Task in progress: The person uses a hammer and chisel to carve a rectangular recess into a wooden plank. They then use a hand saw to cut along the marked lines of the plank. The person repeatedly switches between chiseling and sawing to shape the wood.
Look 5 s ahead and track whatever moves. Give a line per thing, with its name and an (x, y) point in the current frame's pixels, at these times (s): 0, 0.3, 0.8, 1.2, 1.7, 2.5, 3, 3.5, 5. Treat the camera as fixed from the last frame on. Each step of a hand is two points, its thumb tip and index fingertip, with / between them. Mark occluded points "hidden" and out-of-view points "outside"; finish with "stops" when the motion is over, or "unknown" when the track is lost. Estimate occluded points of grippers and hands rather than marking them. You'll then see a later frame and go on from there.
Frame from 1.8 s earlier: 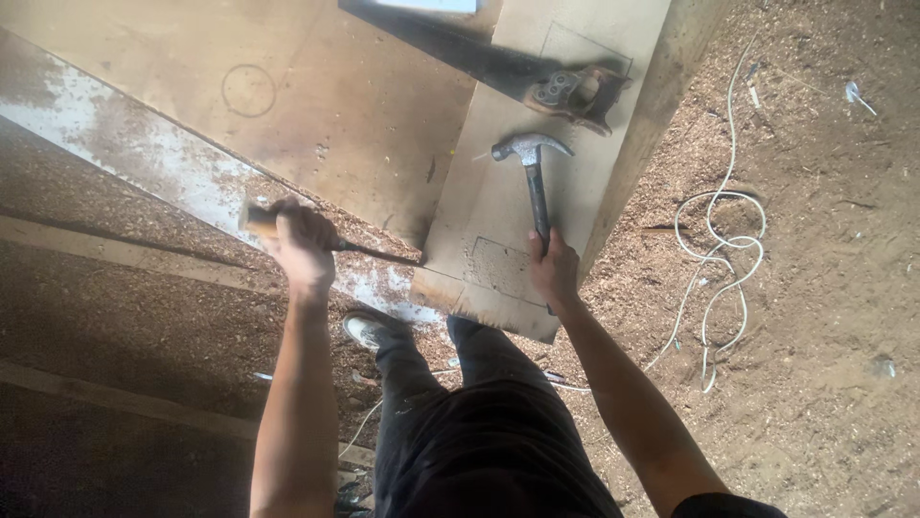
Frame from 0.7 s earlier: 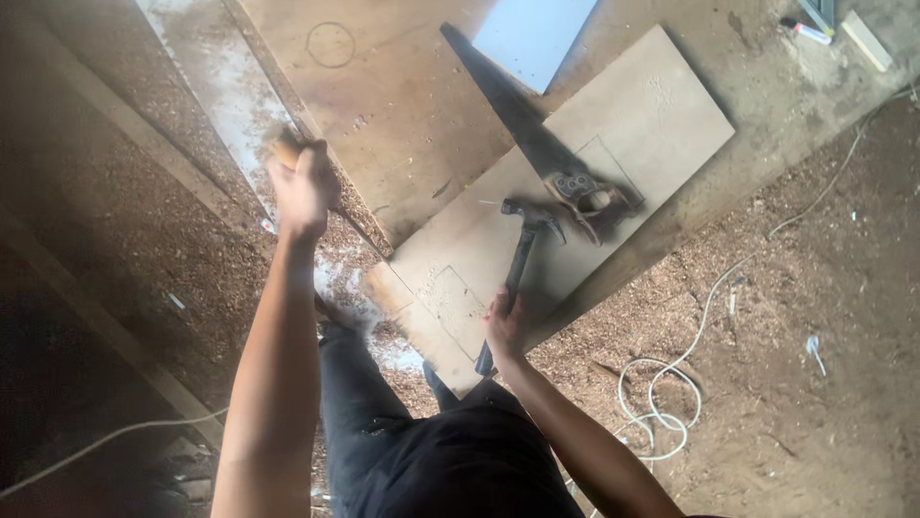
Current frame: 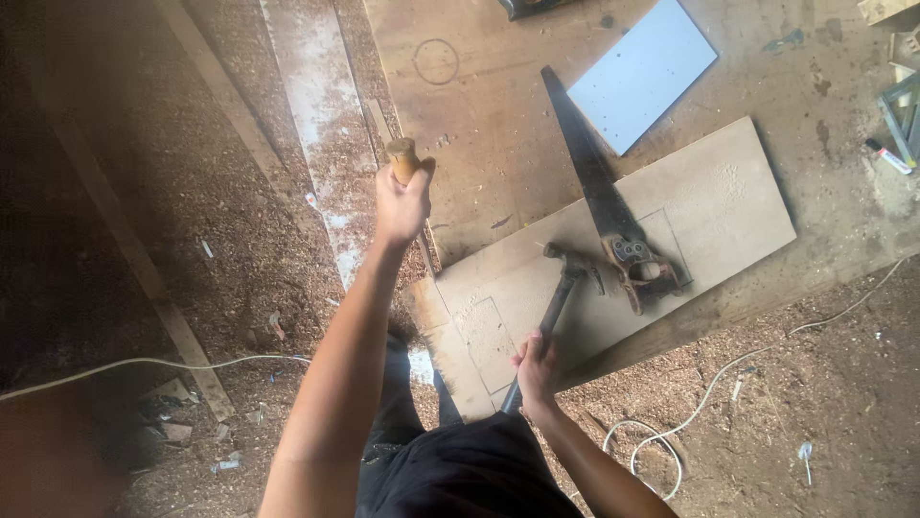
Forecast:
claw hammer with black handle: (556, 305) (554, 304) (554, 306) (561, 312) (555, 317) (525, 281) (585, 258) (530, 271) (506, 292)
chisel with wooden handle: (413, 204) (409, 205) (409, 222) (412, 240) (392, 225) (430, 266) (425, 270) (428, 268) (424, 280)
left hand: (427, 165)/(422, 181) (422, 165)/(419, 181) (418, 176)/(416, 192) (418, 200)/(420, 220) (397, 181)/(400, 194) (440, 236)/(437, 254) (433, 239)/(431, 257) (436, 241)/(435, 258) (434, 247)/(436, 257)
right hand: (537, 330)/(526, 340) (537, 325)/(527, 337) (530, 330)/(527, 340) (535, 329)/(531, 337) (529, 327)/(527, 336) (527, 298)/(534, 303) (598, 200)/(621, 199) (548, 225)/(573, 220) (535, 242)/(556, 241)

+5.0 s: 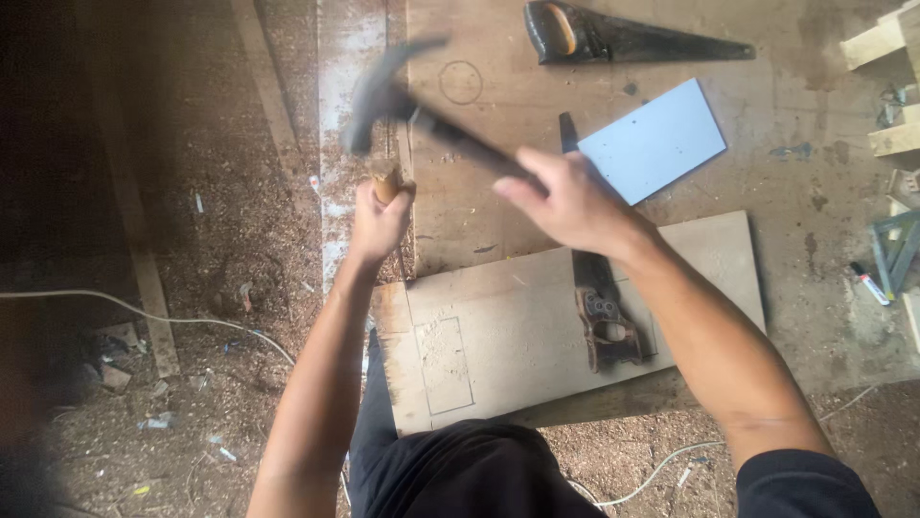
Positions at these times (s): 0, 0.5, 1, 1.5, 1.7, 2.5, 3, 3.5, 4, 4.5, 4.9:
claw hammer with black handle: (467, 144) (486, 92) (500, 51) (478, 129) (531, 108) (513, 240) (530, 272) stops
chisel with wooden handle: (391, 216) (398, 208) (399, 209) (392, 209) (398, 207) (425, 194) (419, 199) (456, 192) (491, 200) (315, 215) (391, 202)
left hand: (410, 185)/(409, 196) (415, 182)/(409, 202) (415, 185)/(410, 206) (416, 185)/(409, 200) (416, 177)/(411, 196) (448, 160)/(439, 173) (438, 170)/(433, 182) (483, 183)/(485, 172) (511, 202)/(511, 195) (330, 180)/(332, 167) (409, 172)/(415, 166)
right hand: (509, 175)/(528, 183) (525, 148)/(550, 149) (527, 144)/(549, 150) (524, 169)/(547, 169) (535, 173)/(547, 186) (508, 270)/(514, 279) (455, 150)/(465, 128) (466, 121)/(464, 162) (514, 141)/(503, 177) (257, 164)/(293, 205) (366, 127)/(380, 170)

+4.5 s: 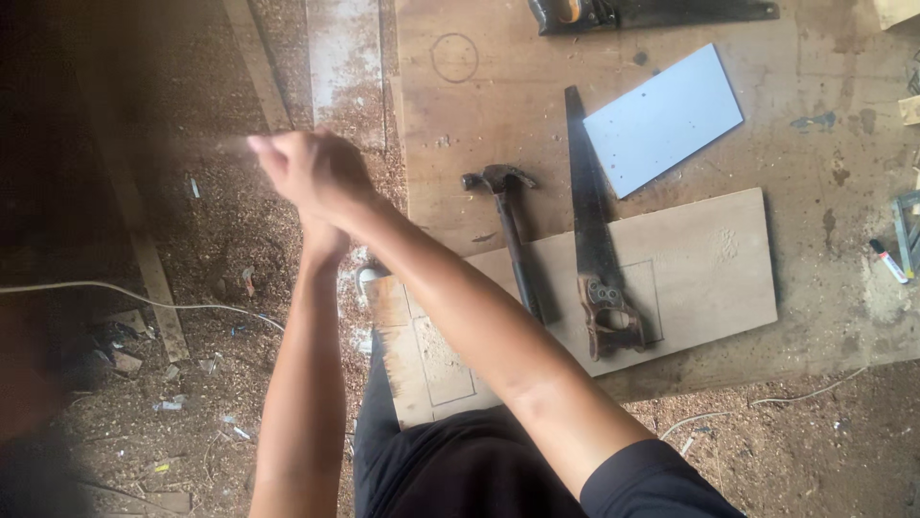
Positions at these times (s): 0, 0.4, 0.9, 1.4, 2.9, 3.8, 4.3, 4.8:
claw hammer with black handle: (510, 235) (510, 235) (510, 235) (510, 235) (485, 79) (455, 67) (465, 33) (442, 80)
chisel with wooden handle: (319, 194) (398, 185) (521, 215) (431, 190) (408, 183) (410, 190) (413, 196) (408, 189)
left hand: (335, 159)/(338, 146) (417, 154)/(424, 148) (539, 223)/(537, 206) (460, 162)/(465, 169) (425, 154)/(418, 172) stops
right hand: (260, 140)/(297, 183) (374, 105)/(386, 151) (556, 161)/(538, 196) (461, 144)/(457, 122) (505, 103)/(537, 94) (495, 83)/(513, 69) (497, 81)/(511, 70) (486, 93)/(501, 70)

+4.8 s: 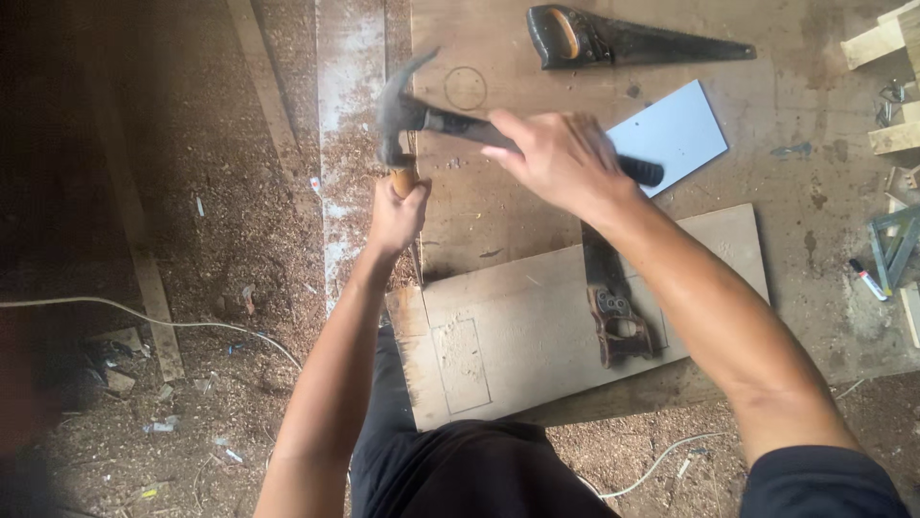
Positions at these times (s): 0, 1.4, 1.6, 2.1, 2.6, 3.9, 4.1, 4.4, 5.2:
claw hammer with black handle: (482, 131) (490, 115) (463, 161) (486, 99) (489, 118) (499, 101) (494, 84) (509, 63) (501, 99)
right hand: (490, 131)/(502, 110) (500, 157)/(518, 150) (485, 174)/(503, 169) (511, 136)/(527, 126) (519, 149)/(535, 128) (485, 153)/(517, 146) (495, 143)/(523, 136) (496, 134)/(520, 134) (486, 153)/(510, 151)

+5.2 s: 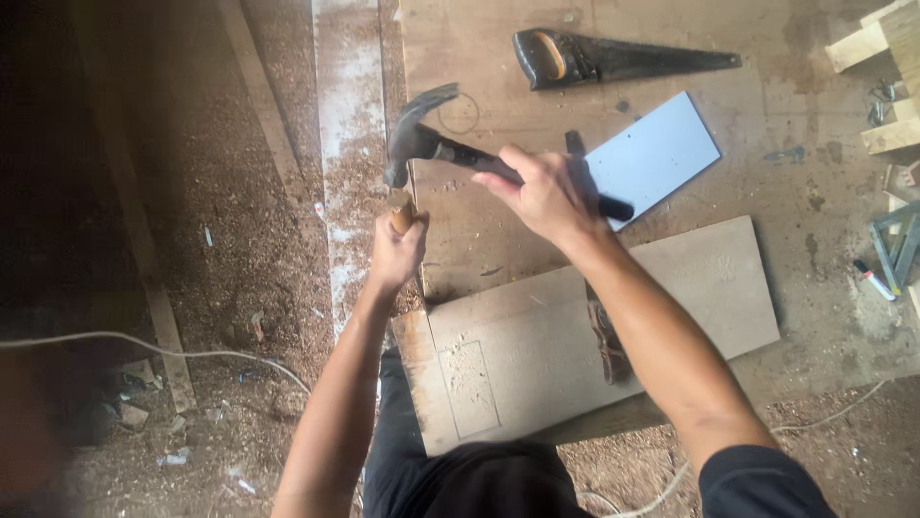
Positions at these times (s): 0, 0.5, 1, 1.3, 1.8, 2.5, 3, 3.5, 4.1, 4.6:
claw hammer with black handle: (482, 163) (542, 224) (533, 244) (531, 262) stops
chisel with wooden handle: (410, 248) (431, 235) (439, 226) (436, 230) (476, 220) (395, 257) (493, 225) (481, 235) (503, 221) (458, 238)
left hand: (424, 221)/(417, 242) (452, 206)/(447, 220) (471, 200)/(465, 211) (468, 202)/(466, 209) (502, 212)/(500, 207) (419, 213)/(432, 222) (521, 219)/(513, 217) (520, 226)/(510, 225) (403, 274)/(399, 288) (407, 275)/(399, 304)
right hand: (482, 183)/(506, 180) (541, 236)/(549, 251) (531, 257)/(538, 264) (489, 193)/(491, 176) (503, 161)/(493, 192) (366, 200)/(377, 223) (524, 171)/(514, 198) (525, 186)/(513, 211) (581, 194)/(559, 197) (456, 311)/(467, 283)

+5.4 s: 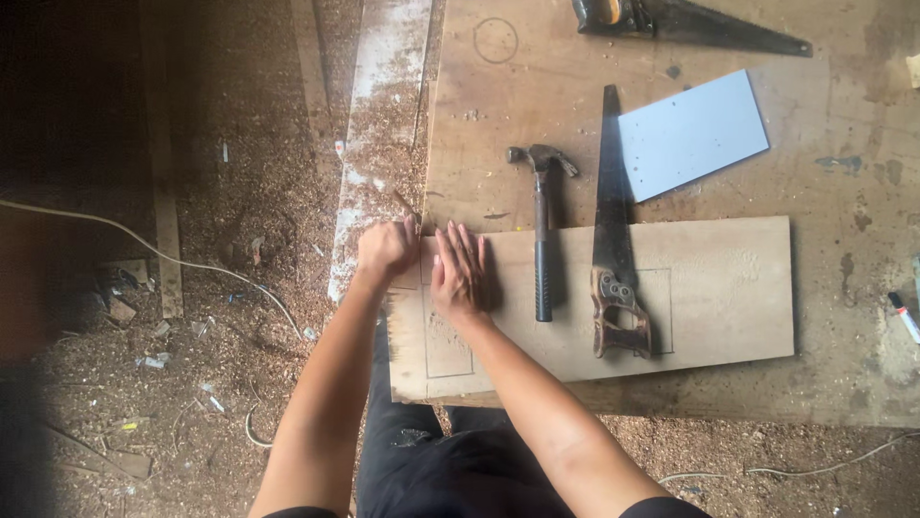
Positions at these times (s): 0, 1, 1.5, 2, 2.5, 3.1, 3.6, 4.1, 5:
claw hammer with black handle: (542, 223) (542, 223) (547, 231) (513, 209) (411, 241) (520, 262) (458, 275) (454, 272) (471, 280)
wooden plank with marked rectangles: (586, 304) (591, 310) (575, 315) (579, 313) (572, 311) (580, 311) (586, 312) (556, 322) (556, 322)
left hand: (409, 218)/(403, 244) (404, 302)/(388, 300) (395, 307)/(387, 317) (423, 332)/(398, 330) (427, 338)/(397, 337) (427, 338)/(399, 329) (426, 338)/(403, 331) (338, 342)/(343, 355) (256, 235)/(256, 242)
right hand: (439, 262)/(441, 232) (491, 265)/(516, 241) (531, 262)/(540, 261) (518, 289)/(526, 287) (445, 298)/(458, 289) (492, 315)/(501, 311) (478, 319)/(490, 316) (471, 309)/(485, 308) (268, 260)/(291, 239)

